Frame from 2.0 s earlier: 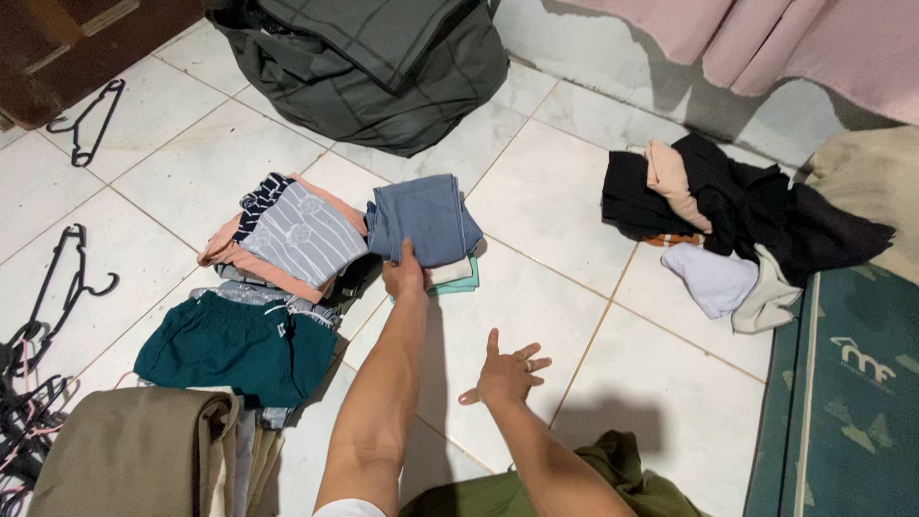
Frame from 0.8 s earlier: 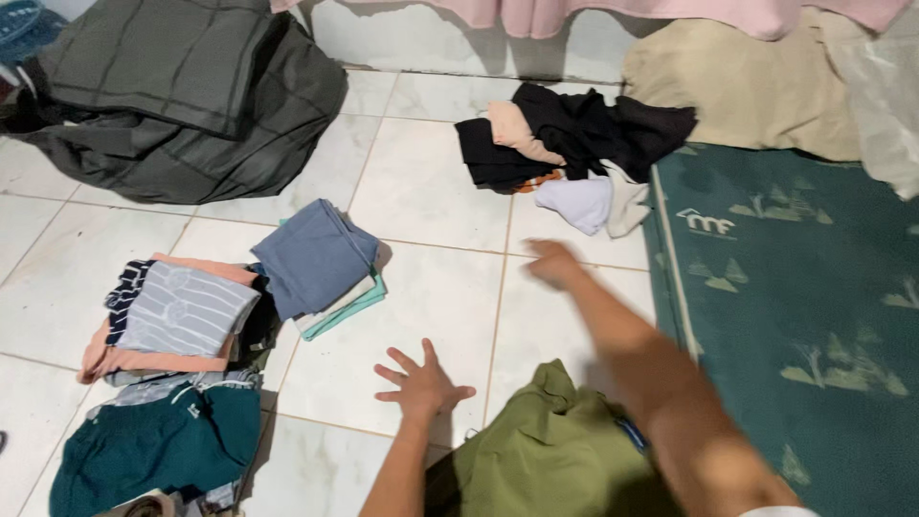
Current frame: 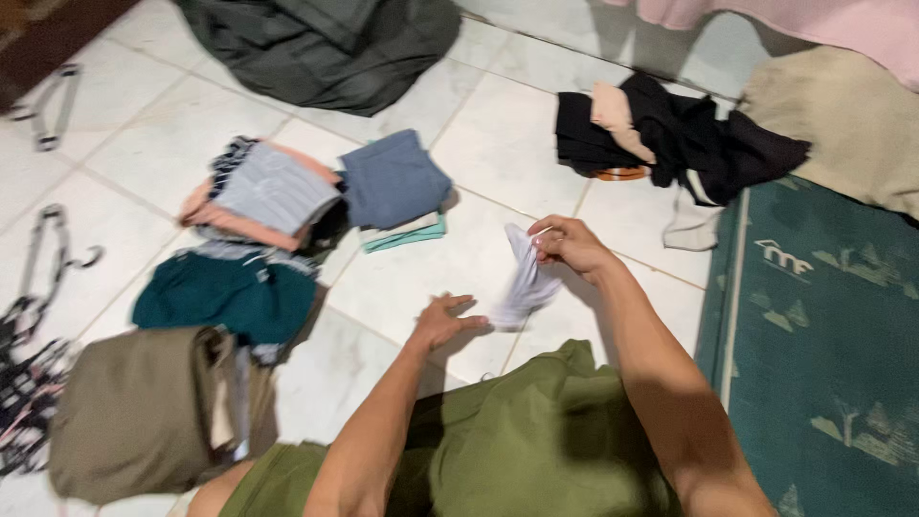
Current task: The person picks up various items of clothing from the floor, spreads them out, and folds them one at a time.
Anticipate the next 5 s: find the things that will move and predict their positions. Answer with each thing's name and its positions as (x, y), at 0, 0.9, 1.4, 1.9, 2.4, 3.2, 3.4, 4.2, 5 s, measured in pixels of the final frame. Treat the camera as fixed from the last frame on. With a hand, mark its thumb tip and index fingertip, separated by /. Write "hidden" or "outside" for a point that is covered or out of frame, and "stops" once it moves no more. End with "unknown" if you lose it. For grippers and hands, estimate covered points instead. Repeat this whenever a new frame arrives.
white T-shirt: (526, 280) (448, 374) (457, 357) (445, 356) (462, 340) (466, 352) (458, 362) (427, 367) (429, 384)
left hand: (486, 328)/(465, 304) (361, 374)/(366, 368) (379, 389)/(365, 377) (327, 371)/(332, 369) (270, 368)/(276, 364) (380, 393)/(371, 386) (339, 369)/(340, 360) (399, 430)/(385, 412) (413, 417)/(409, 406)
right hand: (536, 252)/(526, 243) (523, 301)/(523, 292) (530, 335)/(536, 311) (529, 360)/(533, 319) (620, 276)/(629, 256) (571, 288)/(573, 286) (535, 307)/(541, 300) (511, 347)/(501, 324) (497, 362)/(498, 364)

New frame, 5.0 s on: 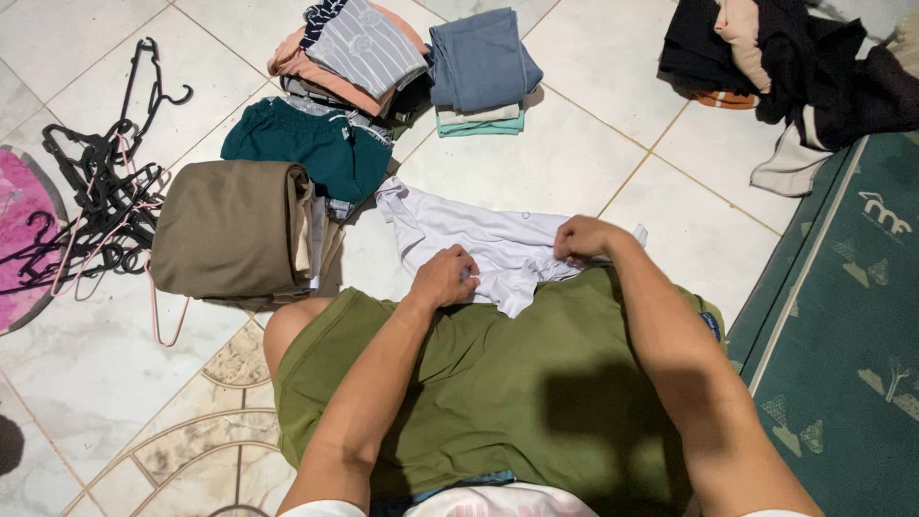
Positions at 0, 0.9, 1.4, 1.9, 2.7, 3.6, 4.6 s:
white T-shirt: (500, 250) (501, 255) (501, 257) (505, 260) (495, 269) (495, 261) (482, 257)
left hand: (476, 282)/(473, 274) (502, 275)/(503, 275) (503, 273)/(505, 253) (500, 278)/(499, 254) (488, 284)/(484, 279) (487, 277)/(480, 277) (490, 280)/(479, 259)
right hand: (560, 255)/(559, 258) (542, 245)/(547, 238) (529, 230)/(529, 231) (564, 197)/(584, 185) (571, 226)/(575, 230) (578, 199)/(601, 169) (518, 274)/(518, 246)

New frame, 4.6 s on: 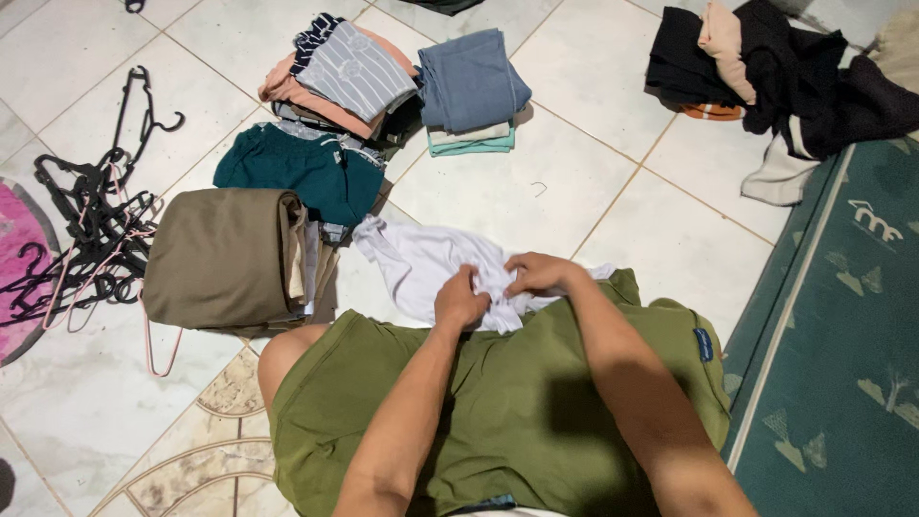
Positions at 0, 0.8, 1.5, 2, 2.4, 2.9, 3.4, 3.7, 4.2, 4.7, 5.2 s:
white T-shirt: (477, 273) (478, 267) (479, 270) (509, 250) (499, 238) (484, 225) (519, 216) (538, 200) (575, 191) (563, 89) (524, 223)
left hand: (486, 297)/(474, 275) (494, 284)/(488, 269) (391, 252)/(396, 262) (401, 256)/(412, 257) (419, 261)/(416, 252) (522, 237)/(514, 223) (465, 182)/(477, 194) (481, 228)/(470, 210) (428, 215)/(417, 206) (339, 87)/(349, 63) (403, 280)/(413, 267)
right hand: (513, 289)/(513, 261) (546, 219)/(568, 162) (547, 258)/(542, 237) (551, 269)/(559, 263) (518, 277)/(518, 268) (529, 160)/(518, 161) (592, 138)/(586, 143) (646, 104)/(637, 103) (811, 73)/(785, 69) (863, 15)/outside (663, 254)/(664, 253)

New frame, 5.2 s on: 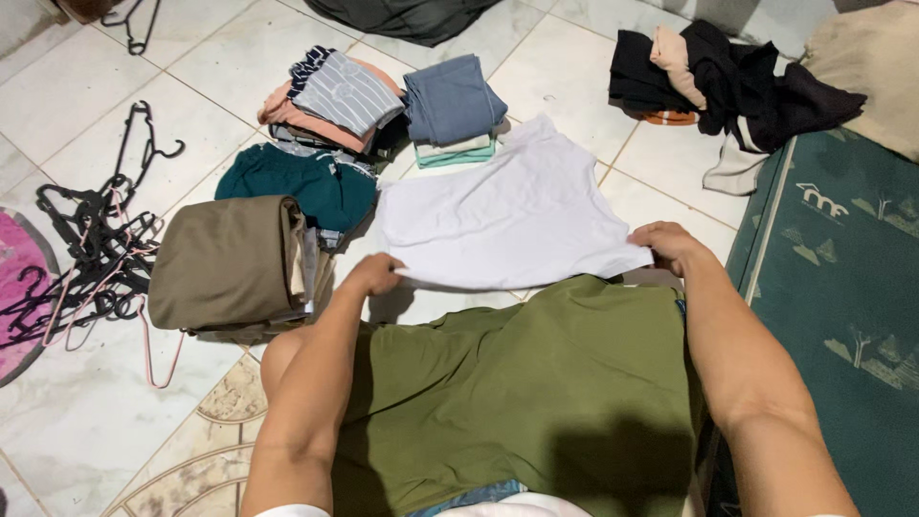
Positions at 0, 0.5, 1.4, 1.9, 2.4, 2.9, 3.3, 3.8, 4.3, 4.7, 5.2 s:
white T-shirt: (505, 218) (498, 218) (501, 219) (496, 222) (497, 217) (492, 216) (488, 215) (487, 220) (491, 221) (488, 225) (501, 220)
left hand: (394, 278)/(404, 266) (395, 270)/(392, 276) (396, 275)/(385, 276) (400, 279)/(394, 278) (400, 263)/(388, 263) (389, 231)/(382, 219) (398, 191)/(397, 176) (399, 188)/(400, 184) (401, 200)/(392, 194) (400, 185)/(393, 189) (395, 215)/(396, 207)
right hand: (632, 240)/(633, 240) (637, 197)/(631, 195) (621, 252)/(625, 250) (576, 215)/(567, 199) (589, 202)/(606, 190) (571, 209)/(583, 193) (557, 144)/(565, 141) (562, 148)/(565, 150) (569, 143)/(568, 146) (552, 156)/(558, 155) (598, 187)/(599, 188)

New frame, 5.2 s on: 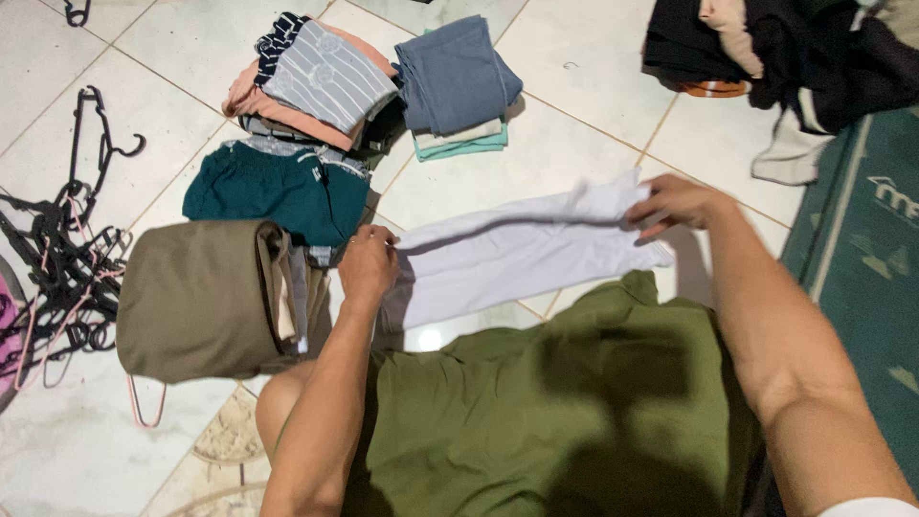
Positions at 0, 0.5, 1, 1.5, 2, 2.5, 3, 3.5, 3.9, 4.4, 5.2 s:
white T-shirt: (517, 251) (498, 258) (486, 264) (489, 267) (482, 267) (491, 264) (481, 265) (489, 264) (486, 264) (479, 274) (489, 272)
left hand: (391, 250)/(391, 241) (393, 282)/(384, 276) (383, 293)/(375, 280) (382, 277)/(344, 272) (383, 279)/(355, 278) (380, 277)/(355, 282) (380, 276)/(358, 280) (375, 274)/(355, 279) (378, 276)/(359, 283) (372, 278)/(348, 280) (378, 265)/(360, 253)
right hand: (636, 207)/(636, 206) (630, 260)/(620, 249) (541, 246)/(536, 238) (536, 212)/(535, 211) (547, 176)/(541, 180) (516, 247)/(520, 243) (560, 147)/(567, 135) (502, 240)/(503, 236) (521, 171)/(522, 174) (525, 219)/(526, 192) (536, 265)/(533, 259)

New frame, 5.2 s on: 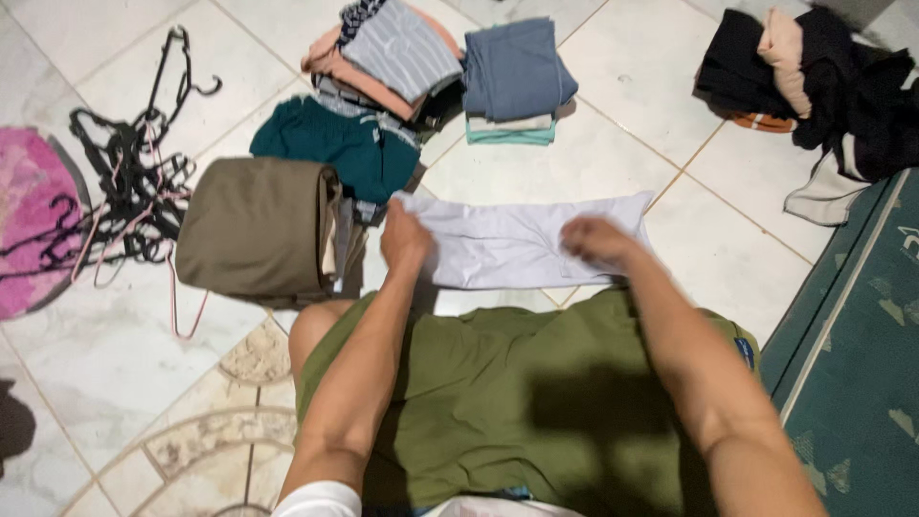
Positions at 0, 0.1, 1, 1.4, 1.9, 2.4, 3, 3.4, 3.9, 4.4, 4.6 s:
white T-shirt: (517, 244) (533, 244) (574, 241) (580, 243) (545, 210) (255, 87) (258, 221) (261, 223) (236, 229) stops
left hand: (417, 221)/(401, 209) (441, 204)/(426, 182) (523, 236)/(505, 235) (530, 242)/(492, 245) (546, 216)/(548, 210) (243, 246)/(270, 257) (190, 250)/(197, 247) (171, 250)/(174, 254) (490, 216)/(480, 182) (550, 264)/(562, 202) (575, 243)/(565, 188)
right hand: (563, 242)/(560, 237) (601, 205)/(593, 206) (602, 225)/(618, 217) (630, 219)/(640, 216) (533, 189)/(523, 195) (263, 78)/(249, 66) (297, 210)/(290, 208) (333, 234)/(331, 237) (542, 202)/(540, 202) (717, 217)/(731, 210) (684, 190)/(707, 169)

